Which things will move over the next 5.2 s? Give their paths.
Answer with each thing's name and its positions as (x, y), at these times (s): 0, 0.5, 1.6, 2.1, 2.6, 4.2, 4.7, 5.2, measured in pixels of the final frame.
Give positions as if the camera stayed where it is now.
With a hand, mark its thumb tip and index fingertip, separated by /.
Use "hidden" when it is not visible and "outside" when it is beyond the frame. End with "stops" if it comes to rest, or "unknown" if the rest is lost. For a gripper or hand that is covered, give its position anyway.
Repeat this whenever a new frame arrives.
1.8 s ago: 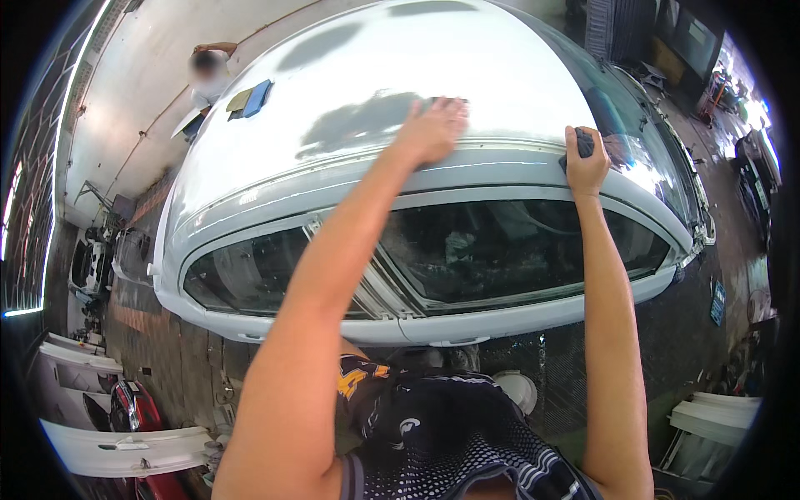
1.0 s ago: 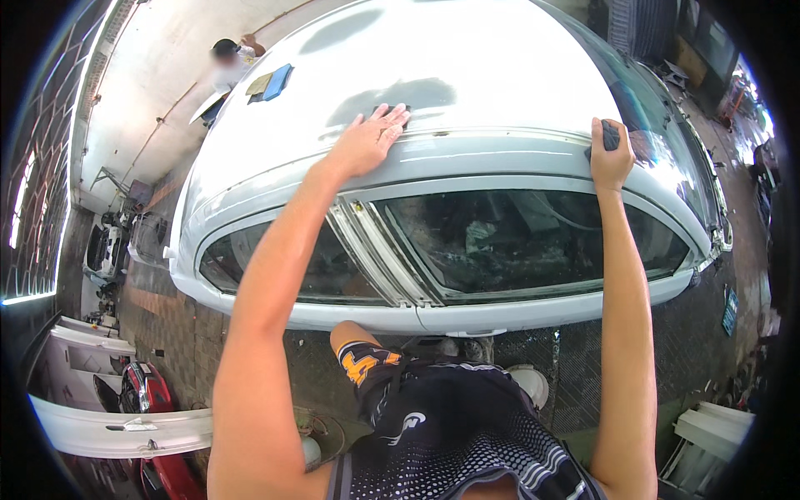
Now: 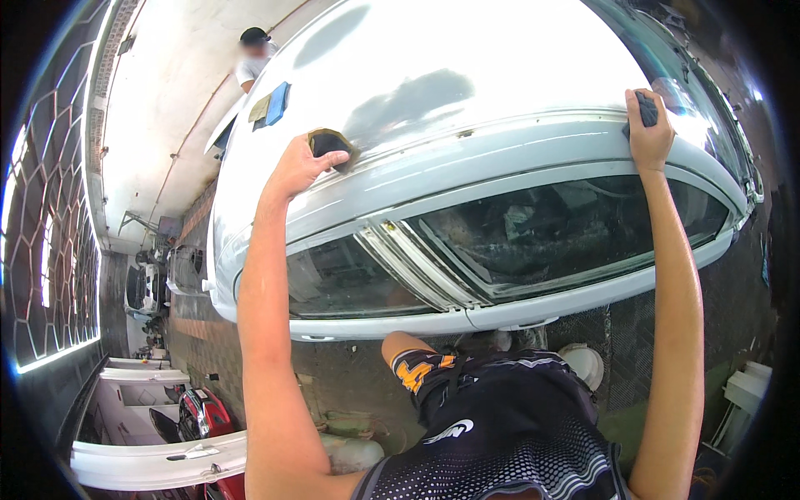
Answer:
black and yellow sandpaper sheet: (331, 147) (344, 157) (379, 150) (500, 112) (540, 109) (397, 145) (545, 109) (501, 96)
dark gray rag: (646, 110) (647, 112) (648, 111) (643, 113) (642, 113) (646, 115) (660, 122) (651, 109)
left hand: (349, 156)/(341, 150) (358, 160)/(348, 150) (391, 149)/(390, 142) (507, 119)/(503, 114) (543, 115)/(541, 106) (408, 146)/(410, 140) (548, 112)/(548, 107) (516, 107)/(504, 95)
right hand: (628, 93)/(636, 94) (628, 93)/(635, 93) (632, 95)/(638, 90) (627, 94)/(637, 91) (629, 96)/(639, 98) (632, 97)/(639, 94) (650, 96)/(656, 104) (648, 86)/(652, 94)

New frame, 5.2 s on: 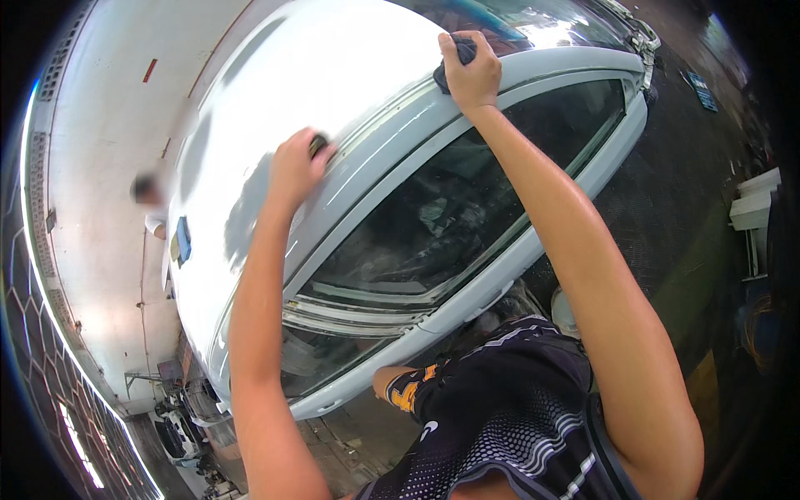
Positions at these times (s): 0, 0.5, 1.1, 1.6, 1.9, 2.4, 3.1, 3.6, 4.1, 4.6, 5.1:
black and yellow sandpaper sheet: (319, 145) (391, 229) (450, 250) (468, 255) (462, 263) (433, 272) (441, 258) (338, 203) (317, 163) (372, 114) (394, 94)
dark gray rag: (460, 54) (446, 249) (514, 274) (497, 295) (505, 270) (476, 262) (468, 249) (495, 150) (498, 45) (507, 49) (513, 50)
left hand: (336, 146)/(322, 142) (395, 228)/(384, 221) (452, 249)/(445, 240) (469, 242)/(475, 235) (475, 265)/(471, 261) (453, 270)/(444, 267) (452, 267)/(441, 249) (352, 205)/(347, 195) (323, 165)/(319, 162) (379, 113)/(375, 111) (406, 92)/(399, 90)
right hand: (441, 36)/(454, 39) (421, 244)/(424, 216) (482, 258)/(479, 252) (484, 298)/(489, 285) (483, 274)/(488, 255) (448, 270)/(452, 260) (447, 246)/(450, 242) (468, 127)/(469, 127) (477, 33)/(489, 31) (485, 33)/(496, 32) (488, 37)/(499, 35)

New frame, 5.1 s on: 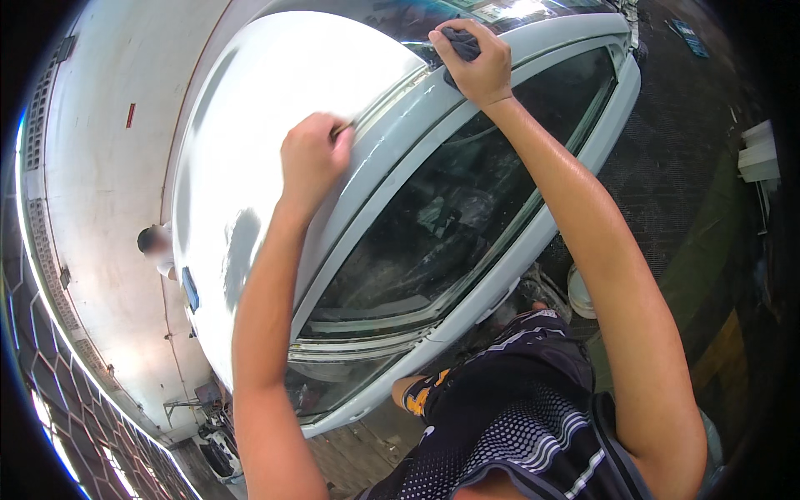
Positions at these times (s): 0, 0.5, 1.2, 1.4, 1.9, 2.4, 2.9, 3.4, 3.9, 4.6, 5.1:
black and yellow sandpaper sheet: (341, 130) (398, 67) (392, 76) (325, 146) (363, 106) (315, 169) (254, 300) (417, 63) (281, 240) (414, 330) (432, 309)
dark gray rag: (461, 45) (445, 49) (450, 46) (452, 45) (456, 46) (469, 37) (470, 36) (463, 44) (484, 31) (448, 239) (479, 294)
left hand: (352, 126)/(346, 123) (401, 74)/(393, 72) (393, 82)/(384, 77) (334, 147)/(328, 145) (365, 111)/(360, 108) (321, 170)/(316, 167) (261, 287)/(258, 287) (409, 73)/(404, 70) (288, 239)/(284, 237) (397, 310)/(409, 310) (426, 313)/(426, 302)
right hand: (428, 37)/(441, 30) (421, 38)/(431, 31) (420, 37)/(431, 30) (423, 35)/(432, 29) (424, 37)/(435, 31) (435, 31)/(443, 25) (442, 26)/(449, 22) (431, 35)/(442, 32) (454, 23)/(460, 19) (430, 260)/(444, 238) (444, 298)/(447, 293)

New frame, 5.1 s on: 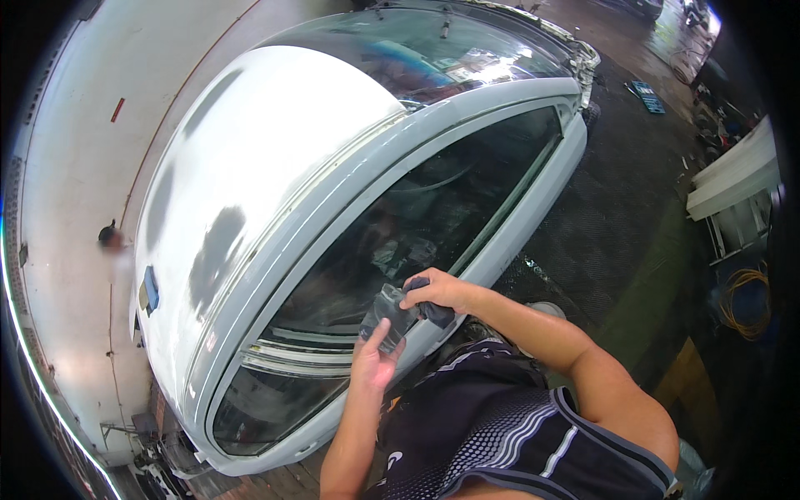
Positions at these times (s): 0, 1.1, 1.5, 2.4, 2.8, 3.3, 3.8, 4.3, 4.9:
black and yellow sandpaper sheet: (388, 317) (376, 125) (388, 108) (379, 101) (243, 222) (313, 157) (340, 124) (242, 190) (250, 200)
dark gray rag: (431, 304) (446, 88) (444, 87) (443, 86) (450, 86) (450, 83) (444, 83) (449, 78) (469, 68)
left hand: (382, 321)/(382, 313) (389, 127)/(396, 112) (391, 123)/(398, 107) (390, 123)/(394, 105) (262, 233)/(265, 204) (321, 179)/(325, 152) (359, 145)/(359, 119) (269, 189)/(253, 175) (270, 210)/(256, 190)
right hand: (400, 305)/(402, 303) (428, 77)/(439, 77) (427, 76)/(439, 76) (425, 77)/(437, 76) (431, 76)/(443, 76) (432, 75)/(442, 75) (428, 73)/(440, 72) (427, 70)/(438, 69) (452, 60)/(461, 62)

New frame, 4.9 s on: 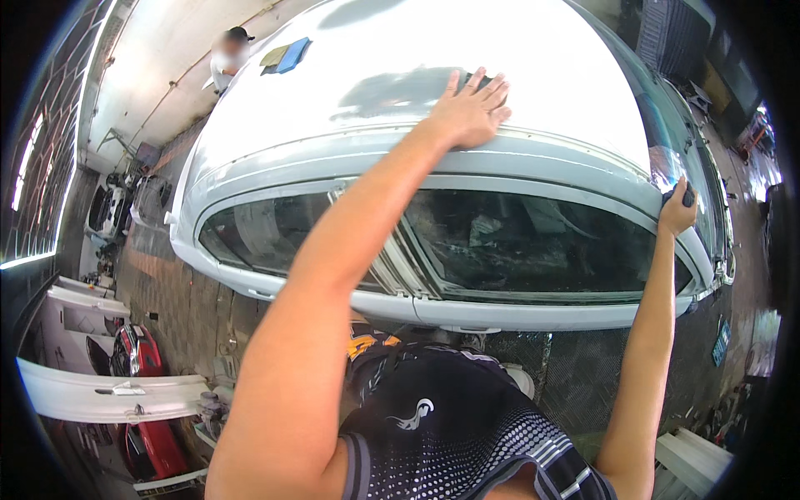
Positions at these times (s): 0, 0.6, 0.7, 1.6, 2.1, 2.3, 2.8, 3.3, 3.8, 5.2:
black and yellow sandpaper sheet: (476, 84) (355, 95) (254, 122) (313, 169) (315, 301) (349, 301) (394, 302) (470, 289) (466, 298) (371, 81)
dark gray rag: (685, 195) (694, 208) (681, 200) (689, 198) (522, 269) (522, 293) (562, 328) (475, 349) (535, 348) (548, 432)
left hand: (488, 110)/(486, 83) (355, 112)/(357, 95) (269, 123)/(266, 113) (257, 178)/(272, 154) (284, 295)/(294, 282) (320, 291)/(324, 276) (366, 284)/(376, 270) (458, 282)/(464, 255) (459, 307)/(470, 286) (359, 80)/(362, 59)
right hand: (684, 178)/(684, 185) (688, 183)/(689, 190) (677, 181)/(677, 187) (685, 177)/(685, 178) (539, 239)/(526, 236) (551, 265)/(540, 268) (582, 306)/(563, 315) (493, 297)/(490, 302) (548, 311)/(539, 306) (572, 422)/(562, 413)

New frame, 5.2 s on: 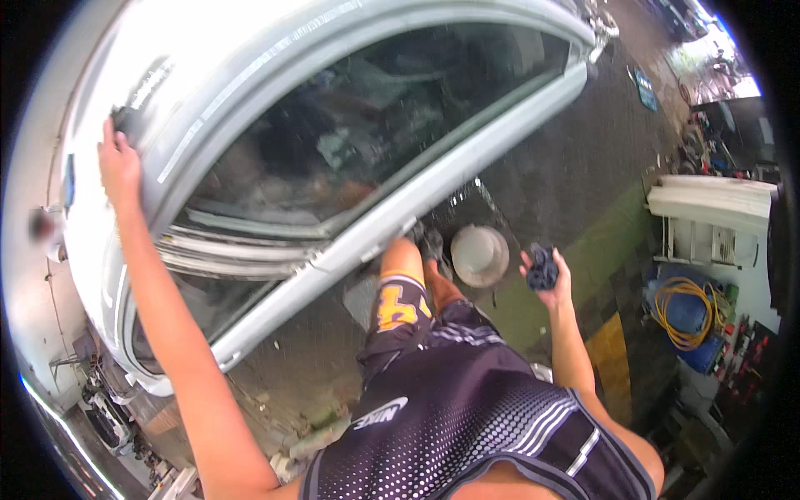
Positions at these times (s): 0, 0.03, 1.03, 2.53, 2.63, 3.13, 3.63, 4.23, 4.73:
black and yellow sandpaper sheet: (126, 124) (126, 123) (164, 12) outside outside outside outside outside outside
dark gray rag: (541, 267) (542, 269) outside outside outside outside outside outside outside
left hand: (116, 134)/(108, 116) (120, 132)/(111, 115) (199, 1)/outside outside outside outside outside outside outside
right hand: (556, 244)/(540, 242) (554, 248)/(541, 244) outside outside outside outside outside outside outside

